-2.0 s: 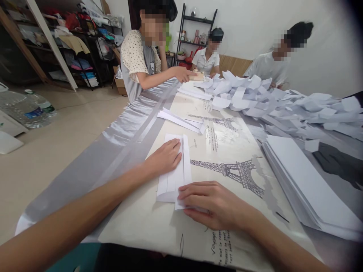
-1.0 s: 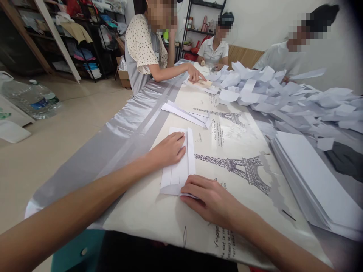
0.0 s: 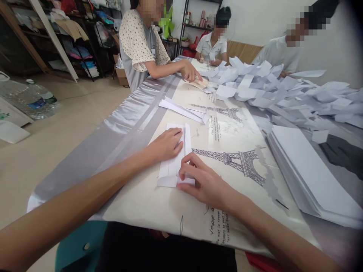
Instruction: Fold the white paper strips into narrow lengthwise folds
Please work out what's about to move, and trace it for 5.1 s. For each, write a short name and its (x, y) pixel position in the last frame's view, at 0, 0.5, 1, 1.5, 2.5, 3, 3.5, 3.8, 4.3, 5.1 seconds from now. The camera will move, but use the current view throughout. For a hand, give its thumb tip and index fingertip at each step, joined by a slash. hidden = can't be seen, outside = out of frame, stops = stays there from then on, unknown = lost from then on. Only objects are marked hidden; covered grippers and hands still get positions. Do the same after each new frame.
narrow folded white paper strip: (185, 153) (184, 157) (185, 156) (183, 156) (185, 155) (187, 154) (187, 147) stops
left hand: (182, 142)/(184, 135) (183, 142)/(184, 135) (183, 141)/(184, 135) (183, 142)/(184, 137) (183, 142)/(186, 134) (191, 147)/(187, 146) (188, 180)/(180, 178) (187, 179)/(181, 178) (190, 178)/(177, 175) (190, 176)/(177, 170)
right hand: (181, 184)/(184, 182) (188, 191)/(182, 193) (188, 187)/(178, 188) (190, 192)/(176, 190) (187, 190)/(178, 183) (192, 181)/(188, 174) (195, 180)/(193, 172) (195, 179)/(195, 177) (196, 177)/(195, 175) (201, 176)/(198, 171)

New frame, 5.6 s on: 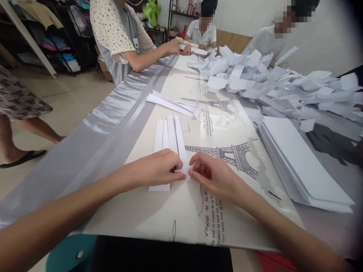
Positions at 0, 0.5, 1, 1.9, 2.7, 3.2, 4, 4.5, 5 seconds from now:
narrow folded white paper strip: (178, 145) (177, 145) (176, 146) (175, 144) (185, 137) (189, 135) (189, 132) (192, 131) (193, 132)
left hand: (184, 176)/(167, 174) (183, 176)/(166, 171) (184, 176)/(166, 173) (183, 179)/(169, 170) (189, 170)/(186, 168) (190, 161)/(196, 163) (190, 160)/(194, 162) stops
right hand: (192, 173)/(192, 172) (191, 179)/(194, 184) (193, 179)/(195, 184) (193, 178)/(194, 181) (197, 167)/(192, 171) (203, 160)/(197, 163) (202, 161)/(194, 164) (201, 162)/(197, 165) (199, 162)/(196, 164)

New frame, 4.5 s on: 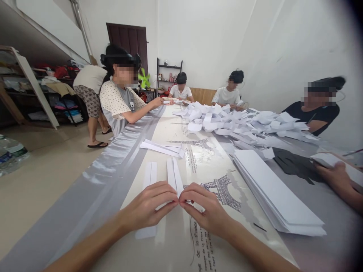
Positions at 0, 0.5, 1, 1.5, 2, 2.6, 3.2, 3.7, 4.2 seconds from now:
narrow folded white paper strip: (175, 177) (176, 177) (177, 178) (177, 178) (170, 180) (169, 182) (171, 183) (169, 186) (159, 179)
left hand: (174, 203)/(178, 206) (174, 202)/(177, 204) (171, 201)/(176, 204) (171, 202)/(176, 206) (170, 200)/(172, 204) (172, 202)/(174, 205) (166, 188)/(170, 188) (160, 183)/(165, 183) unknown
right hand: (184, 203)/(181, 207) (183, 203)/(180, 206) (183, 202)/(180, 206) (183, 204)/(180, 207) (190, 200)/(187, 204) (191, 203)/(190, 206) (197, 196)/(195, 202) (199, 190)/(195, 193) (186, 189)/(178, 188)

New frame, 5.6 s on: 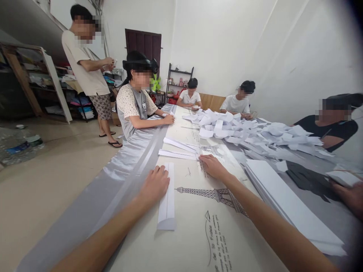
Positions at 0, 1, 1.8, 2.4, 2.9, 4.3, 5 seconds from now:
wide white paper strip: hidden (292, 201) (301, 209) (302, 208) (296, 205) (195, 192) (182, 199)
left hand: (167, 178)/(166, 178) (168, 178)/(167, 177) (168, 178)/(169, 176) (168, 178)/(169, 176) (168, 178)/(169, 175) (163, 176)/(167, 180) (178, 171)/(169, 182)
right hand: (206, 162)/(199, 158) (237, 167)/(243, 159) (258, 177)/(256, 176) (260, 176)/(257, 177) (262, 176)/(259, 177) (195, 164)/(196, 168) (187, 177)/(187, 176)

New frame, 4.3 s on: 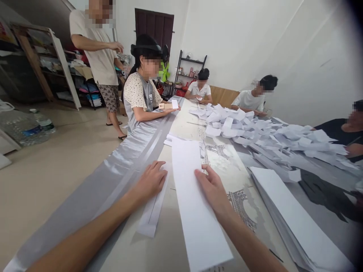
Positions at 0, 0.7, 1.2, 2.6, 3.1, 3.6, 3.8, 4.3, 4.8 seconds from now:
wide white paper strip: (194, 200) (179, 204) (187, 202) (198, 198) (197, 205) (199, 208) (199, 209) (196, 217) (196, 216)
left hand: (163, 175)/(167, 179) (179, 173)/(168, 183) (180, 172)/(173, 179) (190, 187)/(181, 200) (185, 177)/(179, 204) (187, 177)/(181, 188) (186, 177)/(182, 188) (183, 174)/(179, 180) (181, 173)/(173, 186)
right hand: (197, 169)/(198, 172) (187, 181)/(188, 178) (194, 180)/(193, 177) (199, 178)/(188, 183) (193, 186)/(187, 181) (192, 190)/(186, 185) (194, 187)/(187, 189) (185, 196)/(187, 197) (185, 193)/(185, 199)

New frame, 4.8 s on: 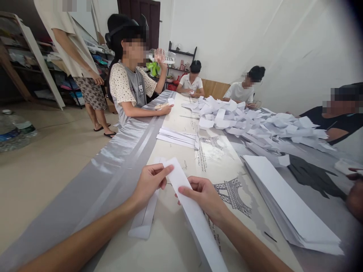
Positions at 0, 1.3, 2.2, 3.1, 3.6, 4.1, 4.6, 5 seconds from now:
wide white paper strip: (191, 209) (192, 208) (186, 193) (182, 190) (179, 190) (181, 193) (188, 201) (188, 201)
left hand: (174, 167)/(166, 181) (177, 169)/(174, 178) (162, 166)/(154, 171) (156, 167)/(157, 163) (160, 175)/(159, 182) (169, 179)/(163, 173) (169, 179)/(167, 169) (169, 180)/(169, 169)
right hand: (179, 187)/(180, 193) (179, 189)/(181, 193) (185, 193)/(184, 191) (183, 199)/(176, 193) (182, 195)/(173, 194) (182, 196)/(172, 193) (184, 201)/(173, 195) (184, 202)/(172, 195)

